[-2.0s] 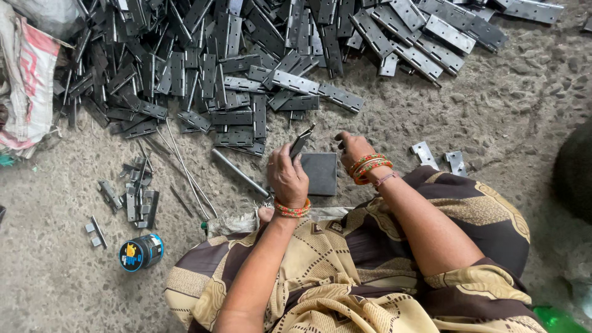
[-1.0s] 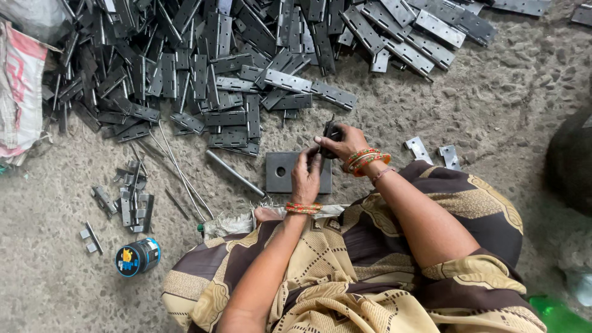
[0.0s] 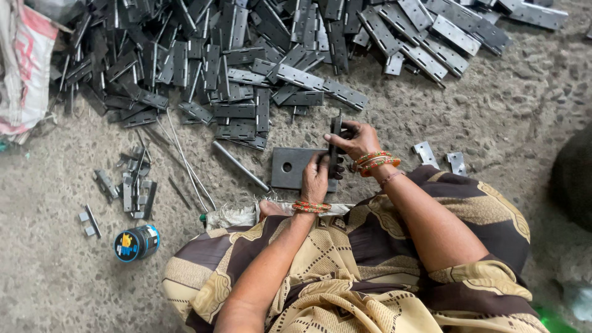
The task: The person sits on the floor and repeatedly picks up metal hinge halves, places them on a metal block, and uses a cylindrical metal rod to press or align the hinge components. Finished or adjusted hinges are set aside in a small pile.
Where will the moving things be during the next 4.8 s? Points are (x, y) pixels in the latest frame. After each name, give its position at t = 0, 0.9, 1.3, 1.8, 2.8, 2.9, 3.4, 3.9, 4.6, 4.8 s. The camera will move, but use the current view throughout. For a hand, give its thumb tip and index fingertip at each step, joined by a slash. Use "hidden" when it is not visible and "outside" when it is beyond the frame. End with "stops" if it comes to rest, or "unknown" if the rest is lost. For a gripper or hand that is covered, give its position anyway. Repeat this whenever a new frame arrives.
dark steel butt hinge: (334, 145) (336, 131) (319, 133) (316, 139) (318, 145) (319, 146) (333, 154) (341, 157) (354, 150) (357, 151)
cylindrical metal rod: (241, 166) (250, 163) (252, 162) (250, 160) (278, 147) (277, 144) (274, 149) (320, 157) (296, 148) (303, 181)
left hand: (326, 156)/(333, 156) (266, 168)/(260, 170) (274, 173)/(260, 173) (261, 162)/(265, 166) (284, 161)/(282, 161) (286, 161)/(285, 162) (286, 172)/(277, 161) (321, 173)/(317, 176) (302, 172)/(298, 175) (300, 195)/(296, 191)
right hand: (329, 137)/(335, 130) (334, 145)/(339, 121) (325, 144)/(318, 124) (323, 146)/(318, 130) (326, 152)/(328, 138) (328, 155)/(328, 139) (343, 162)/(348, 154) (350, 165)/(356, 156) (363, 162)/(379, 156) (364, 160)/(380, 157)

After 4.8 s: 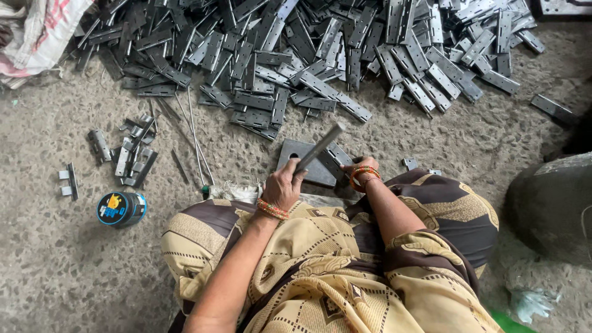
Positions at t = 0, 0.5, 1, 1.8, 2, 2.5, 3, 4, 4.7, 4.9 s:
dark steel butt hinge: (337, 159) (334, 159) (333, 155) (330, 148) (331, 144) (328, 144) stops
cylindrical metal rod: (315, 151) (311, 168) (304, 170) (290, 172) (292, 172) (285, 124) (318, 108) (333, 124) (262, 62) (324, 127)
left hand: (304, 169)/(297, 168) (299, 183)/(294, 185) (294, 183)/(291, 187) (285, 184)/(281, 185) (287, 185)/(282, 187) (283, 154)/(283, 155) (315, 140)/(310, 122) (315, 157)/(308, 143) (285, 136)/(272, 115) (312, 156)/(304, 141)
right hand: (343, 167)/(354, 167) (341, 169)/(353, 168) (340, 164)/(349, 160) (332, 143)/(333, 136) (333, 139)/(337, 129) (328, 143)/(330, 137) (324, 145)/(324, 140) stops

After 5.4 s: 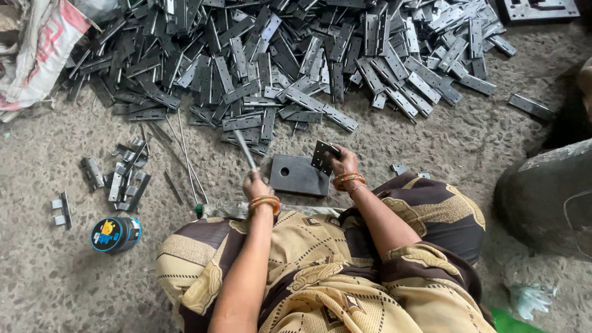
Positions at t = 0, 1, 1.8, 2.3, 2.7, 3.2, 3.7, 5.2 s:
dark steel butt hinge: (325, 156) (355, 155) (370, 131) stops
dark steel butt hinge: (340, 118) (340, 118) (340, 118) (340, 118) (340, 118) (327, 108) (349, 107) (338, 107)
cylindrical metal rod: (247, 154) (233, 166) (239, 150) stops
left hand: (254, 170)/(260, 171) (249, 174)/(249, 174) (269, 170)/(268, 168) (299, 168)/(299, 165) (335, 145)/(334, 140) (345, 121)/(343, 112) (342, 118)/(343, 116) (332, 121)/(327, 115)
right hand: (328, 153)/(329, 146) (362, 141)/(375, 134) (373, 133)/(375, 130) (376, 109)/(375, 103) (372, 103)/(371, 96) (364, 100)/(366, 92) (360, 101)/(362, 93) (354, 103)/(354, 95)

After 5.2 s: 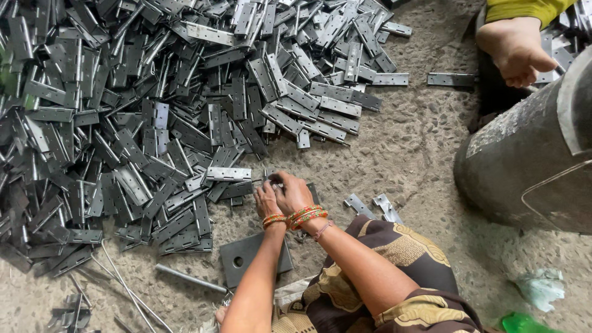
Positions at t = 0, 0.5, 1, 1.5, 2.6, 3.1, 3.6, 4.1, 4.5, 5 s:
dark steel butt hinge: (269, 183) (273, 189) (269, 192) (234, 219) (259, 236) (249, 226) (243, 226) (256, 236) (273, 226) (269, 227)
left hand: (276, 187)/(269, 182) (272, 194)/(269, 185) (267, 198)/(264, 190) (235, 233)/(228, 220) (256, 252)/(249, 236) (249, 241)/(240, 230) (245, 241)/(235, 233) (256, 247)/(247, 242) (272, 243)/(262, 234) (266, 246)/(264, 240)
right hand: (277, 186)/(273, 176) (275, 186)/(274, 177) (274, 185)/(273, 176) (270, 185)/(268, 177) (272, 200)/(270, 192) (269, 207)/(265, 197) (277, 209)/(275, 201) (272, 213)/(275, 204) (268, 221)/(272, 216) (268, 231)/(267, 220)

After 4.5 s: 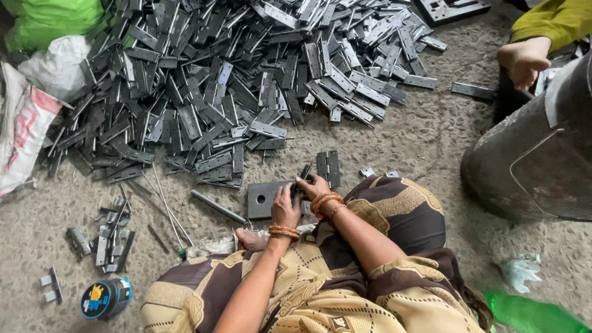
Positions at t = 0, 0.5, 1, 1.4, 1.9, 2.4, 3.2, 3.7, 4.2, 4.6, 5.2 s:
dark steel butt hinge: (300, 182) (297, 181) (294, 181) (306, 189) (302, 176) (288, 182) (292, 184) (296, 185) (296, 195) (300, 197) (305, 194)
cylindrical metal rod: (219, 207) (219, 207) (219, 207) (219, 207) (217, 209) (218, 202) (272, 154) (263, 182) (245, 176) (287, 193) (271, 208)
left hand: (297, 192)/(290, 185) (291, 196)/(289, 193) (284, 197)/(284, 192) (300, 198)/(300, 201) (243, 213)/(233, 217) (240, 216)/(222, 218) (273, 188)/(266, 183) (270, 204)/(267, 205) (264, 195)/(261, 191) (291, 209)/(286, 215) (271, 226)/(265, 230)
right hand: (296, 179)/(299, 179) (295, 184)/(295, 176) (293, 186)/(290, 176) (300, 184)/(308, 181) (303, 186)/(306, 169) (295, 187)/(290, 173) (299, 185)/(299, 181) (306, 188)/(306, 180) (305, 200)/(308, 192) (310, 201)/(314, 191) (314, 202)/(323, 190)

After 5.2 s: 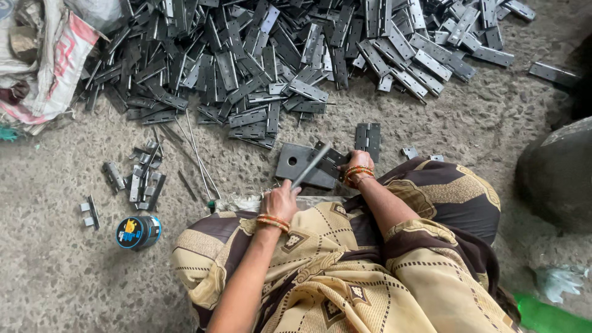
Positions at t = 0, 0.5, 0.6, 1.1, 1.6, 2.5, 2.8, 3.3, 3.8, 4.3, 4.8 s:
dark steel butt hinge: (331, 160) (328, 151) (331, 152) (332, 153) (332, 152) (331, 151) (329, 150) (334, 147) (335, 153) (339, 148) (363, 137)
cylindrical metal rod: (308, 169) (292, 176) (292, 176) (293, 174) (286, 115) (322, 153) (289, 133) (314, 151) (316, 151) (241, 167) (245, 164)
left hand: (296, 187)/(289, 190) (291, 188)/(285, 192) (291, 188)/(285, 192) (291, 185)/(285, 189) (292, 153)/(285, 140) (315, 173)/(310, 163) (292, 163)/(284, 152) (312, 173)/(306, 164) (312, 172)/(309, 165) (253, 170)/(259, 174) (261, 173)/(261, 172)
right hand: (339, 169)/(350, 159) (336, 155)/(339, 148) (333, 154)/(334, 147) (331, 151)/(331, 141) (331, 150)/(332, 143) (331, 154)/(329, 145) (330, 152)/(329, 144) (331, 152)/(330, 144) (332, 152)/(331, 144) (340, 141)/(341, 136) (365, 124)/(372, 116)

